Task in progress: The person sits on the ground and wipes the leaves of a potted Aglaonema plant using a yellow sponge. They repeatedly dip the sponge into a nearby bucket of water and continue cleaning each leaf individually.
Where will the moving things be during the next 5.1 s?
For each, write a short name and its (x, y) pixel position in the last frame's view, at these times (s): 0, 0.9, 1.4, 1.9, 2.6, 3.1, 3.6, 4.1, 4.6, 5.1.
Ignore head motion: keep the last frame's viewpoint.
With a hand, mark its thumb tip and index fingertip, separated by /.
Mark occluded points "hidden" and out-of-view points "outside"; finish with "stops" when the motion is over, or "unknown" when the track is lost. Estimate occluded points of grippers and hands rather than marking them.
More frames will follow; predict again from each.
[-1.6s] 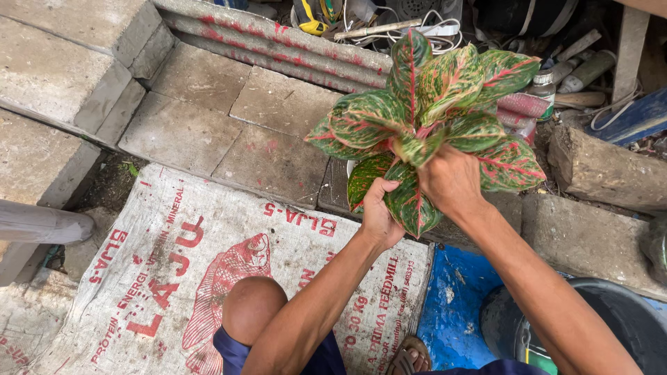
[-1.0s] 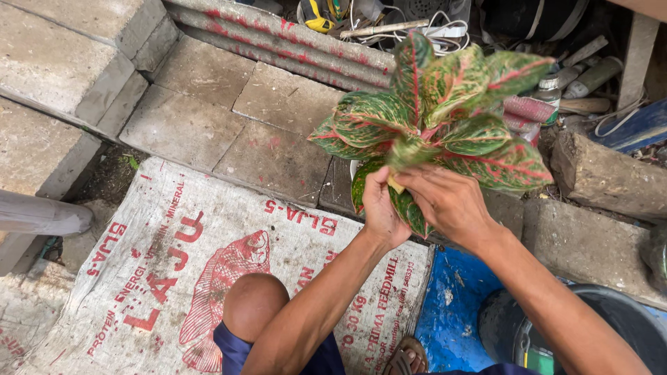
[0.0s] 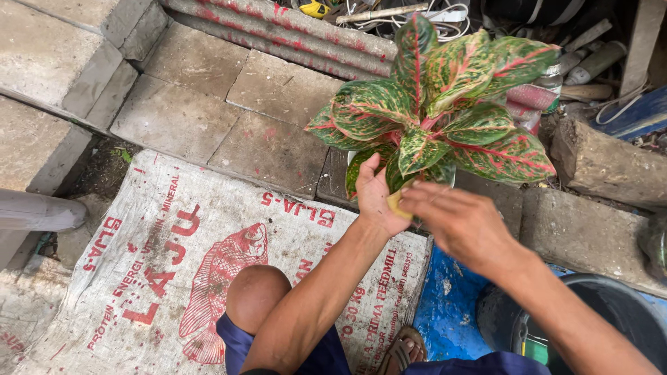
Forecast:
yellow sponge: (399, 205) (438, 157) (431, 174) (432, 182) (425, 198) (456, 177) (450, 169) (436, 162) (424, 156) hidden
left hand: (375, 150)/(416, 147) (386, 153)/(418, 147) (383, 159)/(413, 153) (396, 159)/(425, 158) (383, 147)/(423, 146) (407, 180)/(429, 172) (402, 187)/(408, 166) (381, 196)/(394, 168) (382, 178)/(408, 164) (382, 166)/(410, 152)
right hand: (428, 217)/(408, 202) (448, 155)/(441, 150) (453, 176)/(436, 168) (458, 199)/(436, 176) (448, 222)/(428, 193) (470, 192)/(463, 172) (466, 177)/(453, 162) (441, 162)/(432, 143) (433, 161)/(435, 155) (437, 151)/(435, 140)

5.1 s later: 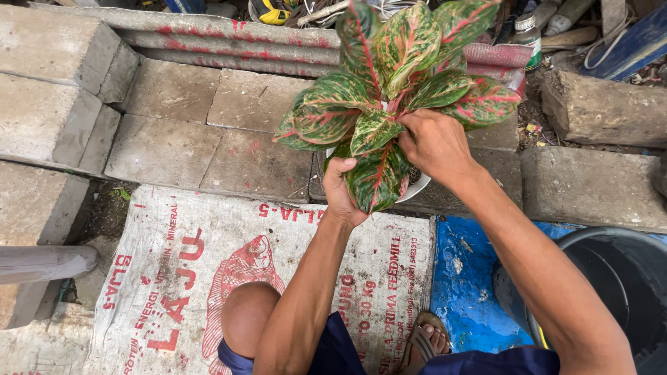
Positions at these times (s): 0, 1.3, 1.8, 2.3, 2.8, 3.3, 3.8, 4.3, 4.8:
yellow sponge: hidden (363, 192) (373, 209) (418, 174) (439, 159) (429, 133) (413, 118) (385, 125) (388, 115)
left hand: (350, 160)/(378, 140) (331, 142)/(372, 131) (357, 149)/(375, 136) (358, 147)/(376, 124) (405, 182)/(385, 129) (421, 170)/(388, 120) (365, 111)/(391, 108) (343, 107)/(376, 100) (350, 117)/(382, 104)
right hand: (404, 133)/(400, 123) (387, 202)/(367, 193) (396, 227)/(378, 209) (436, 182)/(432, 173) (451, 153)/(440, 149) (443, 130)/(436, 119) (421, 129)/(429, 118) (385, 133)/(394, 130) (391, 128)/(397, 121)

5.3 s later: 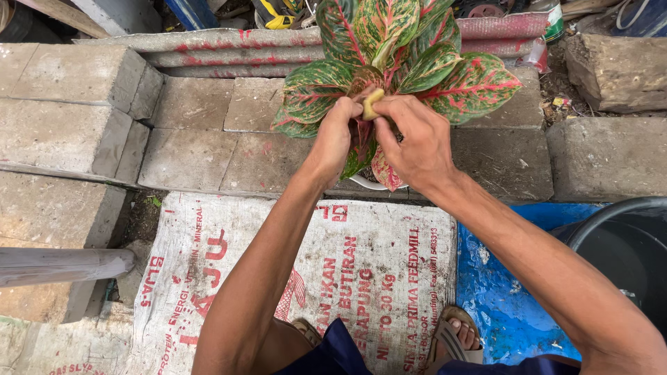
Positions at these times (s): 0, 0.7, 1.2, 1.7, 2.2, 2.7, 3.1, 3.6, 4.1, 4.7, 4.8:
yellow sponge: (372, 104) (356, 126) (368, 121) (378, 117) (386, 114) (385, 112) (380, 120) (379, 135) (368, 135) (354, 154) (380, 117)
left hand: (355, 106)/(375, 89) (357, 102)/(381, 90) (389, 109)/(392, 85) (399, 139)/(390, 91) (362, 78)/(357, 115) (357, 76)/(367, 84) (370, 90)/(395, 108) (373, 102)/(383, 120) (364, 99)/(369, 123) (346, 97)/(371, 100) (345, 97)/(372, 97)
right hand: (381, 119)/(378, 104) (375, 145)/(363, 134) (394, 126)/(405, 120) (407, 114)/(422, 92) (392, 123)/(395, 112) (389, 123)/(396, 111) (386, 136)/(389, 128) (388, 145)/(388, 133) (382, 147)/(378, 135) (369, 163)/(360, 156) (397, 127)/(392, 112)

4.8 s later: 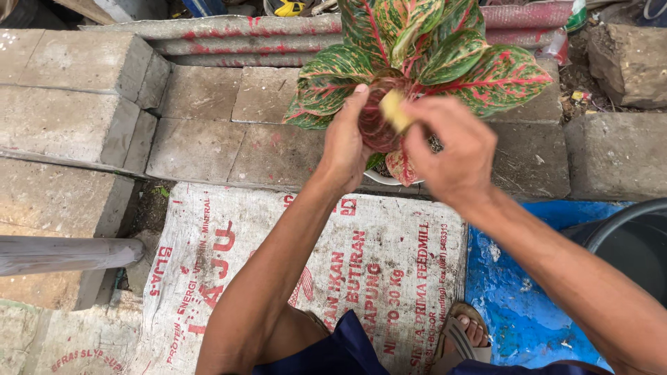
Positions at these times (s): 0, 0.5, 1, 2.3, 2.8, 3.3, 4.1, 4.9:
yellow sponge: (395, 110) (404, 134) (576, 36) (408, 94) (385, 100) (386, 108) (415, 80) (402, 81)
left hand: (357, 89)/(386, 90) (367, 87)/(395, 91) (421, 147)/(430, 114) (402, 124)/(400, 93) (405, 126)/(406, 93) (366, 101)/(397, 85) (391, 126)/(397, 93) (386, 129)/(392, 93)
right hand: (413, 121)/(408, 106) (424, 136)/(411, 125) (594, 28)/(601, 7) (426, 93)/(406, 87) (413, 112)/(389, 98) (409, 118)/(386, 110) (434, 70)/(416, 68) (420, 76)/(406, 65)

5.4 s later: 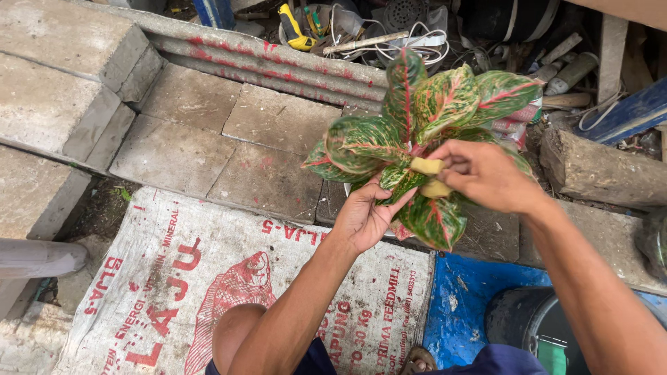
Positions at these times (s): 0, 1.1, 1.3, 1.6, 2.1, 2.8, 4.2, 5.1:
yellow sponge: (430, 176) (397, 199) (411, 198) (555, 114) (588, 102) (426, 137) hidden (431, 140)
left hand: (389, 194)/(396, 162) (375, 164)/(414, 156) (386, 164)/(413, 153) (424, 197)/(419, 140) (422, 175)/(442, 135) (402, 126)/(404, 132) (413, 121)/(413, 142) (427, 160)/(422, 123)
right hand: (440, 177)/(427, 165) (415, 219)/(401, 198) (435, 200)/(421, 192) (585, 111)/(575, 98) (596, 109)/(592, 91) (430, 149)/(441, 141) (408, 171)/(408, 162) (426, 156)/(443, 149)

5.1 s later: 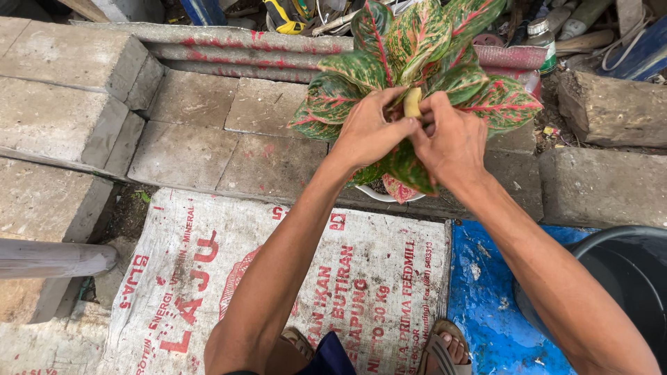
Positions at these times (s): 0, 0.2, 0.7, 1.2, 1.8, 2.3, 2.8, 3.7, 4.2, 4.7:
yellow sponge: (413, 103) (416, 86) (417, 86) (413, 95) (447, 101) (644, 41) (610, 54) (517, 98) (424, 131) (419, 143)
left hand: (411, 124)/(403, 88) (399, 113)/(398, 81) (390, 107)/(397, 89) (396, 78)/(421, 101) (420, 90)/(417, 87) (409, 121)/(416, 100) (392, 138)/(411, 114) (394, 165)/(401, 123) (406, 144)/(404, 112) (401, 145)/(408, 109)
right hand: (411, 121)/(426, 110) (416, 100)/(424, 93) (425, 97)/(429, 90) (419, 100)/(419, 93) (458, 106)/(460, 90) (654, 67)/outside (630, 57)/(656, 37) (526, 92)/(531, 74) (422, 135)/(423, 115) (423, 140)/(420, 122)

